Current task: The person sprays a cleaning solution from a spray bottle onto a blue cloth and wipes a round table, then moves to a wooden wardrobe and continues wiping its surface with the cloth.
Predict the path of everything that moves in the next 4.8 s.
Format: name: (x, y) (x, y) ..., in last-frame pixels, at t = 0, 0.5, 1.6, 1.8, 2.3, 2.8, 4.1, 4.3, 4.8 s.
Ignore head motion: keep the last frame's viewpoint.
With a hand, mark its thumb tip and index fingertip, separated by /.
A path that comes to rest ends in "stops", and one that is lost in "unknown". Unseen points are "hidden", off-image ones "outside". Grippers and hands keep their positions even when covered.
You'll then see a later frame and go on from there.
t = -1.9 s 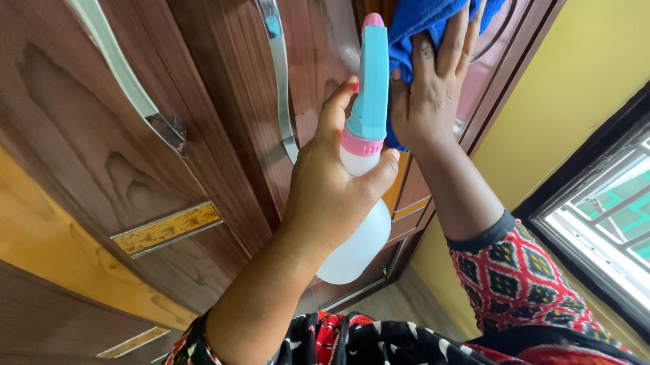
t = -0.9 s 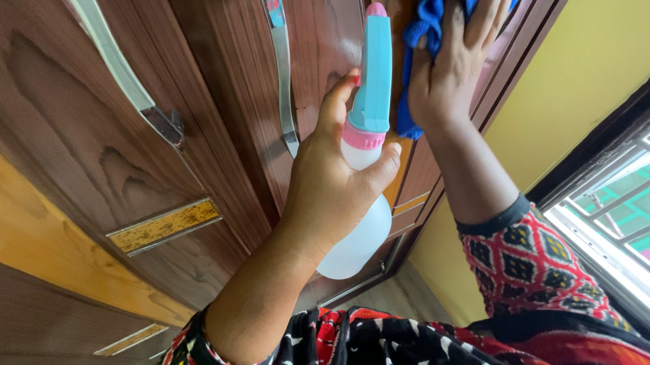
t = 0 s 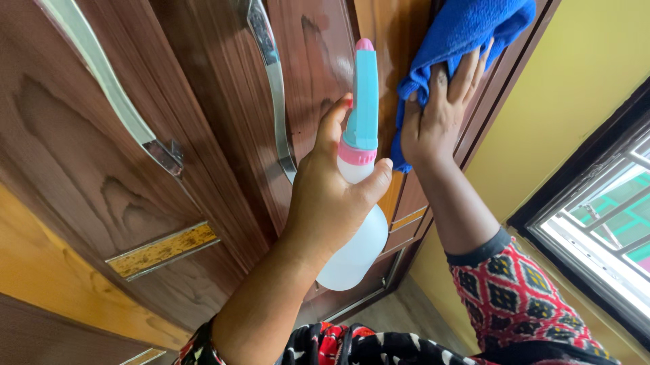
white spray bottle with blue and pink trigger: (355, 172) (360, 167) (438, 118) (430, 115) (396, 157) (364, 156) (398, 152) stops
blue cloth: (457, 39) (451, 65) (481, 78) (485, 72) (473, 55) (449, 68) (466, 71) (475, 71) (488, 72)
left hand: (388, 166)/(347, 97) (390, 161)/(354, 96) (465, 120)/(436, 36) (458, 114)/(429, 31) (421, 159)/(396, 85) (391, 158)/(367, 85) (420, 156)/(402, 81) (421, 157)/(403, 83) (422, 158)/(404, 86)
right hand: (414, 89)/(432, 58) (402, 119)/(420, 93) (405, 118)/(432, 90) (407, 115)/(438, 86) (399, 112)/(432, 78) (405, 122)/(418, 91) (461, 75)/(483, 45) (457, 98)/(480, 71) (453, 110)/(478, 80)

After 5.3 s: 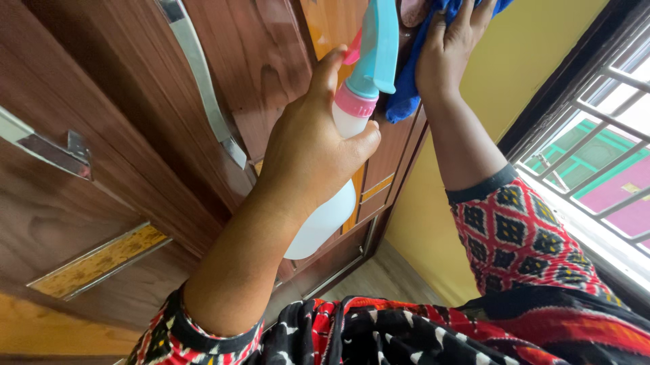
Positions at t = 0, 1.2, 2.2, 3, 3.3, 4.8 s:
white spray bottle with blue and pink trigger: (348, 125) (319, 154) (258, 200) (205, 245) (191, 257) (274, 200)
blue cloth: (427, 30) (425, 15) (387, 49) (360, 73) (358, 78) (329, 113)
left hand: (376, 127)/(344, 45) (345, 156)/(307, 66) (288, 203)/(247, 109) (234, 252)/(194, 151) (219, 263)/(180, 160) (302, 199)/(263, 118)
right hand: (442, 17)/outside (375, 42)/(412, 13) (326, 83)/(383, 59) (297, 124)/(346, 101) (295, 132)/(342, 110) (307, 137)/(345, 110)

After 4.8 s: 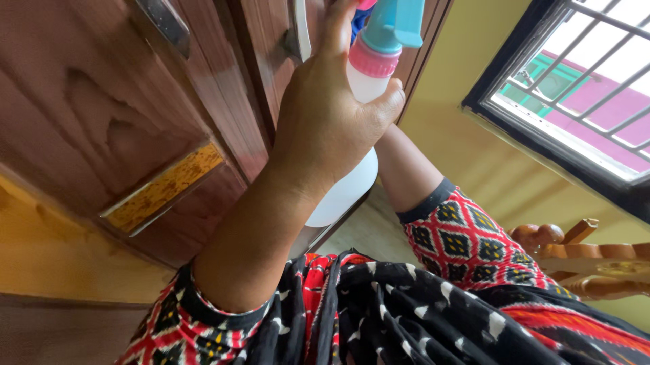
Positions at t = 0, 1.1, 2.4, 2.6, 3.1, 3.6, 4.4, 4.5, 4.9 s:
white spray bottle with blue and pink trigger: (367, 88) (376, 70) (408, 41) (407, 39) (411, 39) (404, 31) outside (395, 4) outside
blue cloth: (359, 22) outside outside outside outside outside outside outside outside
left hand: (397, 83)/outside (407, 52)/outside (429, 33)/outside (429, 34)/outside (435, 35)/outside (433, 22)/outside outside outside outside
right hand: (334, 54)/(376, 16) (340, 24)/outside outside outside (389, 2)/outside outside outside outside outside

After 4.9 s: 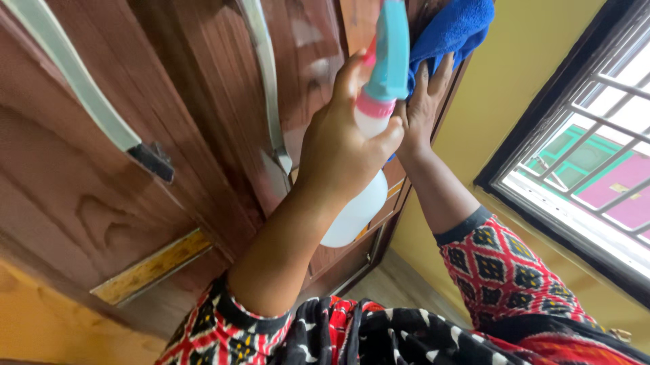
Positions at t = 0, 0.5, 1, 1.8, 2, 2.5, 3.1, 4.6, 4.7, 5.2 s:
white spray bottle with blue and pink trigger: (371, 125) (380, 108) (360, 113) (363, 148) (357, 158) (353, 165) (351, 164) (347, 164) stops
blue cloth: (447, 34) (452, 42) (427, 56) (406, 98) (402, 109) (408, 99) (398, 126) (408, 59) (408, 62) (402, 101)
left hand: (401, 120)/(363, 49) (406, 109)/(366, 24) (390, 109)/(354, 35) (389, 145)/(359, 70) (384, 154)/(347, 82) (382, 163)/(341, 92) (377, 166)/(337, 90) (376, 163)/(332, 87) (376, 164)/(331, 88) (368, 166)/(329, 92)
right hand: (399, 85)/(421, 55) (380, 86)/(410, 51) (365, 106)/(399, 76) (364, 130)/(356, 116) (376, 141)/(359, 123) (361, 149)/(362, 125) (347, 180)/(369, 143) (339, 113)/(362, 73) (340, 125)/(364, 84) (357, 147)/(374, 116)

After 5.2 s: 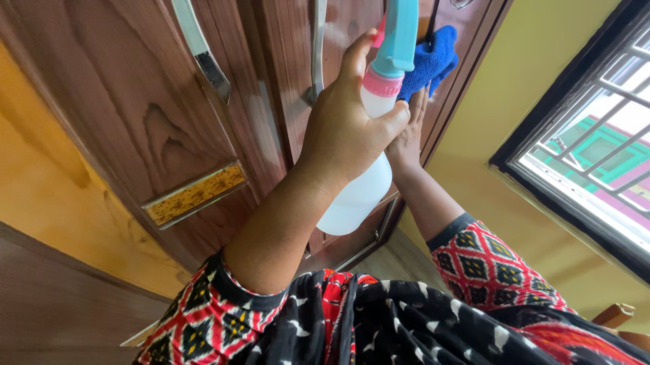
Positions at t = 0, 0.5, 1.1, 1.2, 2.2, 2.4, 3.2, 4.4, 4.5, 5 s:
white spray bottle with blue and pink trigger: (377, 105) (381, 105) (390, 104) (391, 103) (392, 99) (392, 99) (396, 98) (401, 96) stops
blue cloth: (430, 63) (446, 29) (452, 6) (452, 4) (448, 35) (450, 33) outside (469, 12) (471, 2) outside
left hand: (402, 106)/(370, 29) (406, 106)/(374, 30) (415, 104)/(384, 28) (416, 103)/(384, 28) (419, 99)/(388, 26) (419, 99)/(388, 26) (422, 98)/(394, 25) (428, 95)/(401, 24) (428, 95)/(402, 25) (432, 93)/(405, 21)
right hand: (381, 109)/(401, 79) (378, 88)/(405, 48) (397, 51)/(419, 12) (397, 50)/(419, 11) (380, 95)/(408, 55) (380, 95)/(410, 55) (430, 27)/outside (424, 65)/(443, 32) (425, 58)/(447, 26) (441, 30)/outside

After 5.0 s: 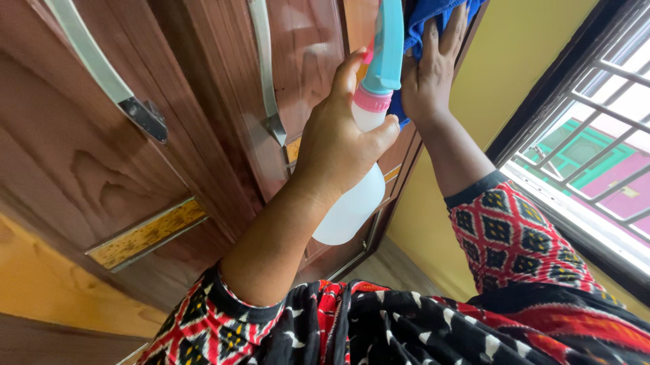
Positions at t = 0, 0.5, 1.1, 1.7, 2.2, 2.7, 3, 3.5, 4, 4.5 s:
white spray bottle with blue and pink trigger: (368, 121) (374, 118) (381, 113) (394, 108) (400, 107) stops
blue cloth: (427, 14) (440, 21) (442, 40) (429, 25) (450, 18) (460, 16) (445, 16) (455, 10) (474, 22) (466, 51)
left hand: (395, 120)/(364, 48) (400, 119)/(371, 47) (407, 113)/(378, 42) (422, 109)/(393, 39) (426, 108)/(399, 40) (429, 110)/(401, 43) (432, 108)/(403, 42) (430, 109)/(402, 44) stops
right hand: (410, 49)/(428, 11) (409, 71)/(424, 39) (406, 93)/(421, 62) (433, 31)/outside (427, 57)/(442, 25) (430, 57)/(447, 29) (450, 18)/outside (449, 31)/outside (440, 65)/(456, 39) (432, 90)/(447, 67)

